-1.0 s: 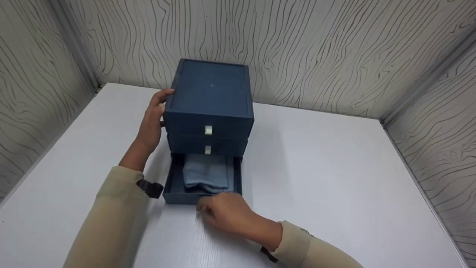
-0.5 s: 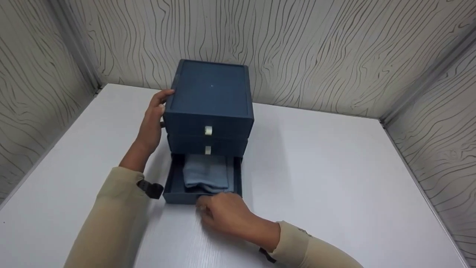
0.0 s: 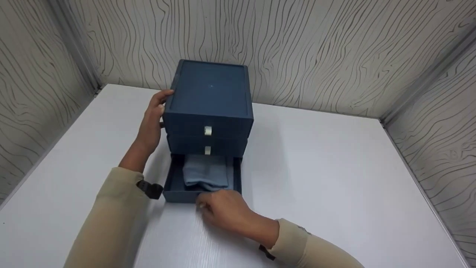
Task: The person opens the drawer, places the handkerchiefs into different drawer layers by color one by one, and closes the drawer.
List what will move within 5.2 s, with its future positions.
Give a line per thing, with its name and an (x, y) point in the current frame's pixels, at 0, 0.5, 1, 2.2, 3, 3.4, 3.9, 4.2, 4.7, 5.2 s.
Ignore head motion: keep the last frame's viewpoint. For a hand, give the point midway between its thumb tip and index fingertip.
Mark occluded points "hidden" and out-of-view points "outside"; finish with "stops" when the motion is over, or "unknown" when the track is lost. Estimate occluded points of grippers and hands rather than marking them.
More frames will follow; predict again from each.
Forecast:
dark blue plastic drawer: (202, 181) (203, 180) (204, 178) (204, 175) (205, 172) (205, 169) (205, 166) (205, 164) (206, 161) (206, 159)
right hand: (208, 213) (206, 211) (208, 208) (209, 202) (210, 198) (210, 194) (210, 187) (210, 183) (211, 179) (211, 177)

